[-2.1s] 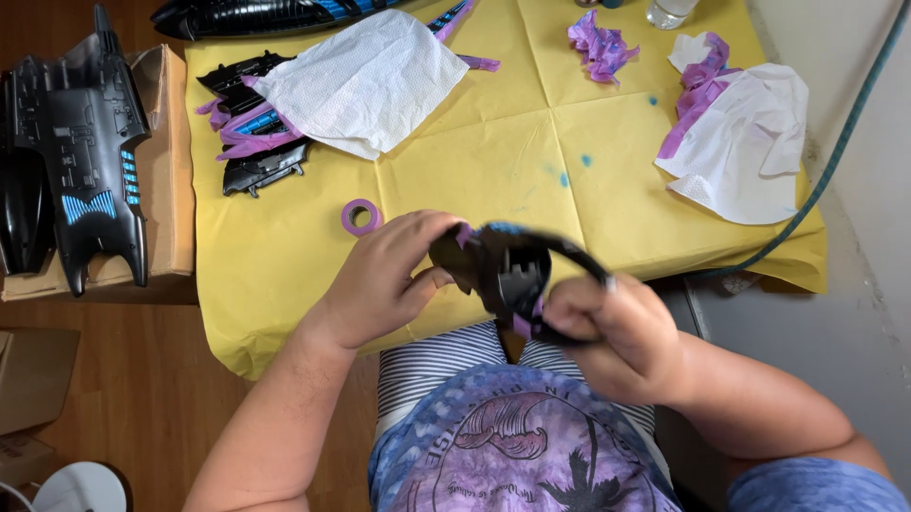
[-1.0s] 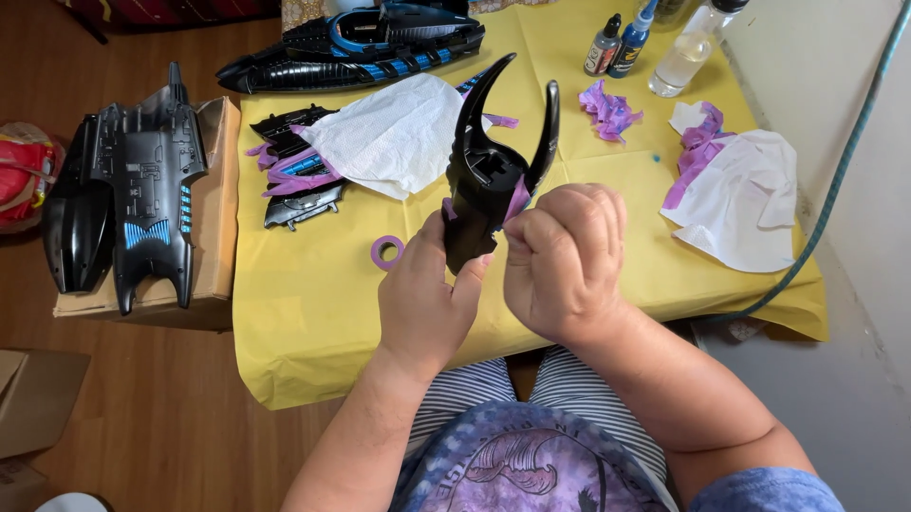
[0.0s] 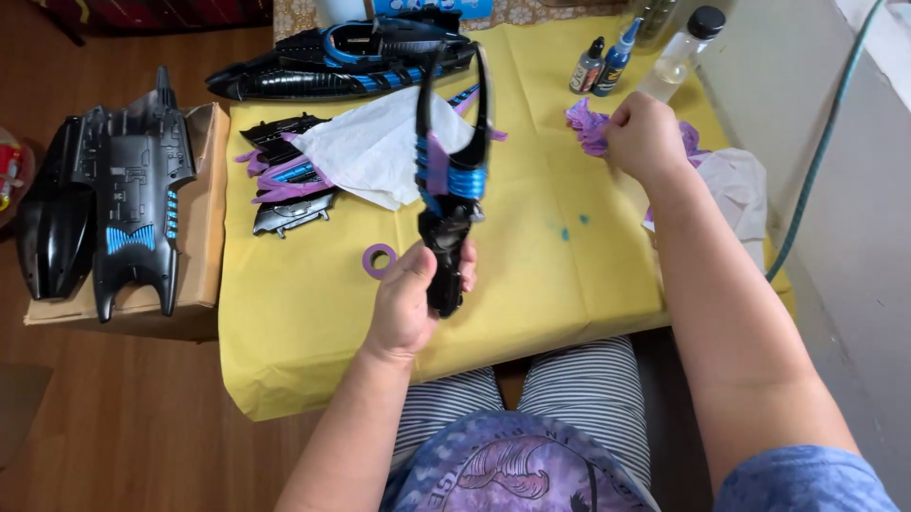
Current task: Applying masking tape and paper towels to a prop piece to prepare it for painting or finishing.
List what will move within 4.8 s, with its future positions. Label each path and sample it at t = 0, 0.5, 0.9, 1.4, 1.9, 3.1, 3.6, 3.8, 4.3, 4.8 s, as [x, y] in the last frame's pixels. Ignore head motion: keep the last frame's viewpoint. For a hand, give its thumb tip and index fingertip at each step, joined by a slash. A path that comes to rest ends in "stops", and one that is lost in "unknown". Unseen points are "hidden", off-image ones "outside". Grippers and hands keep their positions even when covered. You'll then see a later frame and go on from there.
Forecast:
black and blue two-pronged prop piece: [450, 185] [469, 228] [455, 254] [485, 209] [517, 210] [528, 214] stops
purple masking tape strip: [436, 166] [440, 195] [425, 207] [483, 178] [527, 197] [549, 220] stops
left hand: [432, 252]/[464, 249] [434, 269]/[485, 269] [428, 302]/[478, 312] [452, 268]/[489, 287] [468, 275]/[496, 252] [480, 283]/[480, 253] stops
right hand: [622, 132]/[620, 137] [646, 100]/[649, 104] [635, 184]/[648, 191] [590, 221]/[600, 226] [568, 226]/[573, 225] [540, 235]/[560, 231] [541, 238]/[559, 233] [544, 236]/[563, 230] [547, 236]/[561, 230] [544, 237]/[555, 229]

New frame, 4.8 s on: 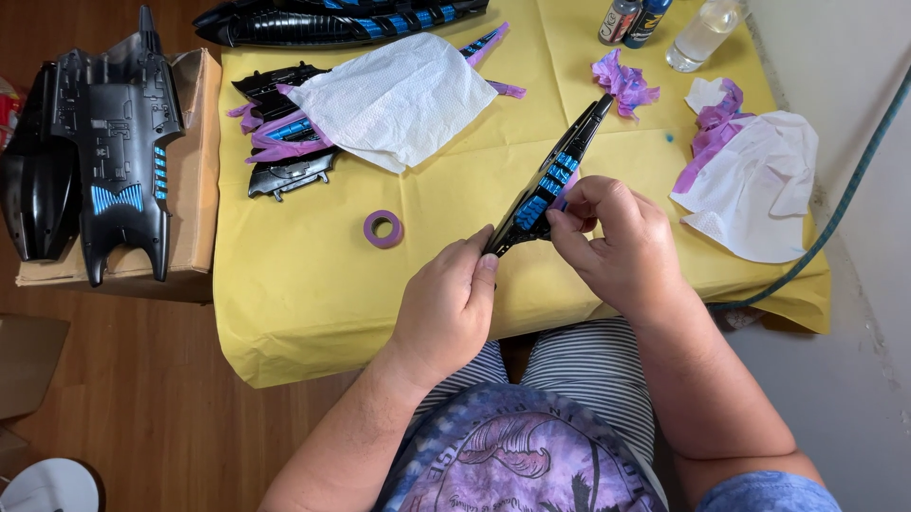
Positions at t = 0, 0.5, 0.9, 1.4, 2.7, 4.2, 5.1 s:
black and blue two-pronged prop piece: [544, 186] [546, 189] [544, 187] [539, 184] [527, 179] [460, 200] [513, 141]
small purple masking tape scrap: hidden hidden hidden hidden hidden [478, 227] [517, 176]
left hand: [488, 255]/[491, 228] [491, 254]/[494, 227] [490, 251]/[492, 228] [486, 248]/[484, 226] [477, 245]/[471, 217] [421, 245]/[467, 246] [463, 183]/[494, 197]
right hand: [559, 208]/[572, 200] [569, 203]/[573, 198] [560, 205]/[571, 203] [560, 205]/[564, 205] [544, 198]/[545, 198] [635, 102]/[637, 97] [627, 14]/[550, 6]

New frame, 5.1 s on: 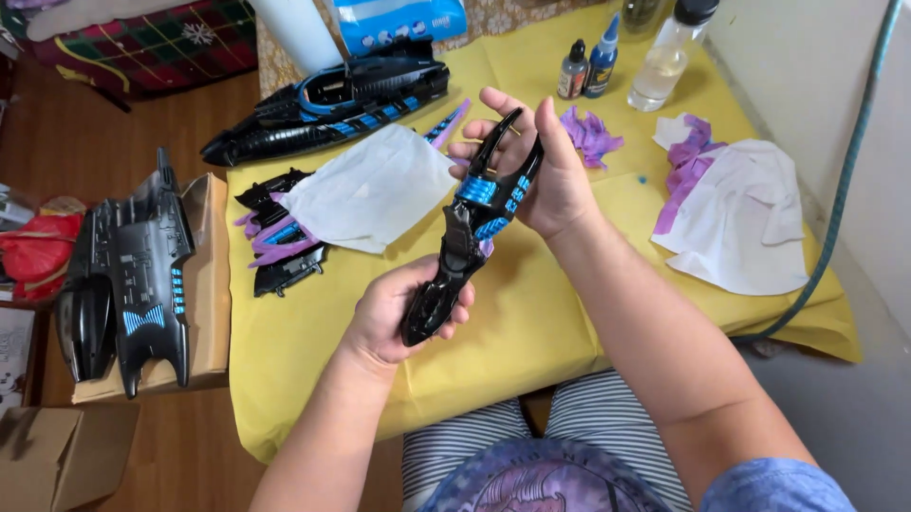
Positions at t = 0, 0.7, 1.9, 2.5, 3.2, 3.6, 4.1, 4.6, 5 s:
black and blue two-pronged prop piece: [473, 220] [425, 225] [426, 269] [447, 259] [474, 265] [460, 256] [447, 244] [430, 240] [397, 229]
small purple masking tape scrap: [487, 247] [453, 256] [459, 327] [475, 310] [497, 313] [488, 293] [486, 317] hidden hidden
left hand: [436, 264]/[469, 270] [447, 304]/[457, 289] [483, 368]/[491, 349] [493, 350]/[496, 341] [504, 347]/[500, 348] [493, 321]/[485, 318] [477, 296]/[466, 301] [450, 283]/[443, 277] [416, 279]/[420, 277]
right hand: [547, 101]/[484, 99] [552, 194]/[558, 173] [474, 314]/[469, 321] [492, 314]/[487, 324] [516, 305]/[511, 321] [503, 301]/[497, 283] [507, 314]/[504, 326] [582, 143]/[593, 147] [593, 142]/[610, 136]

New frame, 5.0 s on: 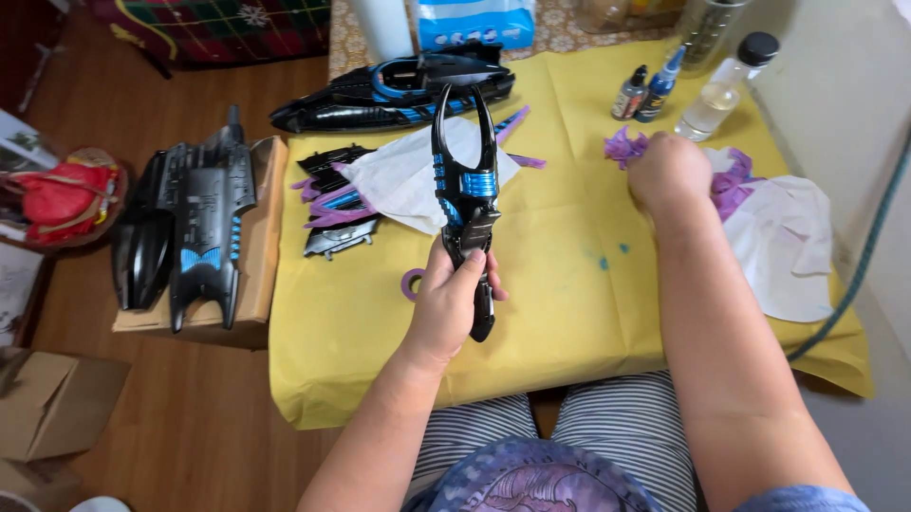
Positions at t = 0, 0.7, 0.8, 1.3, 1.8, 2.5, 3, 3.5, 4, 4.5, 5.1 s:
black and blue two-pronged prop piece: [467, 199] [177, 106] [171, 104] [145, 120] [131, 166] [473, 168] [479, 178] [548, 106] [537, 108] [539, 86] [551, 86]
left hand: [477, 248]/[480, 248] [179, 152]/[230, 117] [174, 156]/[220, 122] [205, 168]/[194, 146] [229, 161]/[200, 150] [551, 165]/[518, 155] [545, 169]/[519, 151] [510, 153]/[555, 153] [517, 174]/[562, 172] [540, 158]/[542, 122] [534, 161]/[515, 115]
right hand: [639, 159]/[654, 156] [605, 138]/[605, 135] [602, 144]/[599, 143] [610, 135]/[611, 139] [617, 132]/[616, 138] [627, 145]/[565, 142] [571, 160]/[555, 140] [648, 131]/[595, 129] [643, 131]/[591, 132] [533, 200]/[546, 127] [543, 204]/[557, 128]

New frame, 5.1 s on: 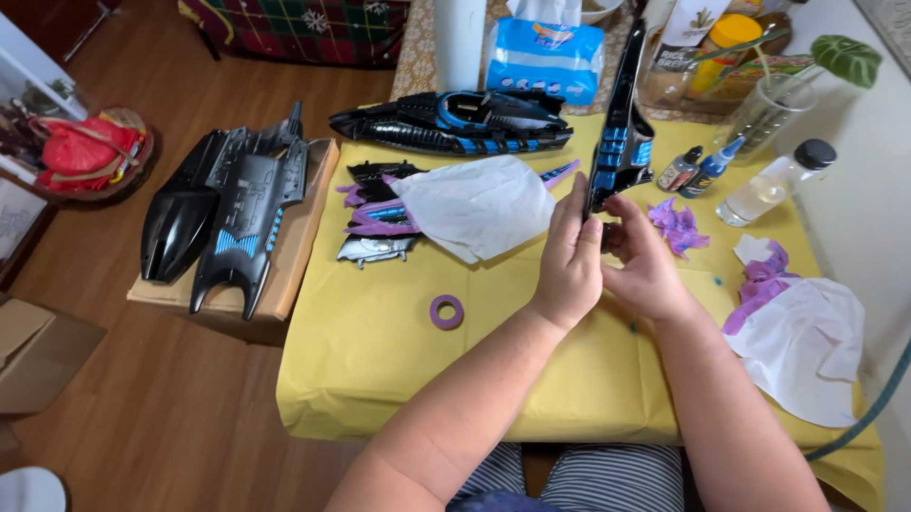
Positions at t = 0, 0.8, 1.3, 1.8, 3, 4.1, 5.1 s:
black and blue two-pronged prop piece: [619, 154] [696, 247] [667, 194] [647, 97] [647, 125] [662, 136] [642, 140]
left hand: [591, 221]/[580, 174] [662, 294]/[629, 266] [584, 228]/[581, 197] [578, 110]/[575, 86] [575, 115]/[586, 104] [595, 127]/[594, 129] [693, 227]/[692, 280]
right hand: [584, 261]/[612, 193] [794, 210]/[763, 186] [800, 203]/[770, 177] [619, 235]/[629, 214] [623, 236]/[626, 225] [625, 236]/[623, 226] [625, 235]/[626, 242]

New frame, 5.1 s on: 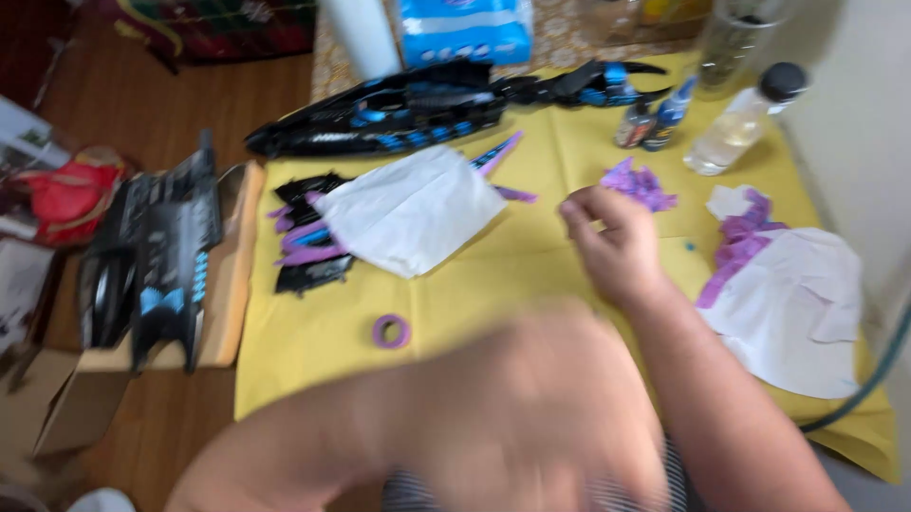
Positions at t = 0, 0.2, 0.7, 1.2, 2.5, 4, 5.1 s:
purple masking tape roll: [391, 331] [391, 331] [391, 331] [394, 334] [266, 375] stops
black wing piece with purple taped edges: [316, 235] [316, 235] [316, 235] [316, 235] [359, 230] [389, 282] [495, 378]
white paper towel sheet: [410, 209] [410, 209] [410, 209] [410, 209] [389, 201] [368, 174] [497, 281]
left hand: [536, 279]/[565, 328] [416, 458]/[456, 473] outside [401, 362]/[391, 345] [332, 269]/[300, 228] [318, 340]/[292, 290] [410, 355]/[401, 319]
right hand: [570, 216]/[573, 224] [578, 197]/[579, 216] [573, 196]/[574, 200] [663, 316]/[666, 313] [471, 187]/[458, 180] [445, 151]/[451, 171] [563, 221]/[544, 220]

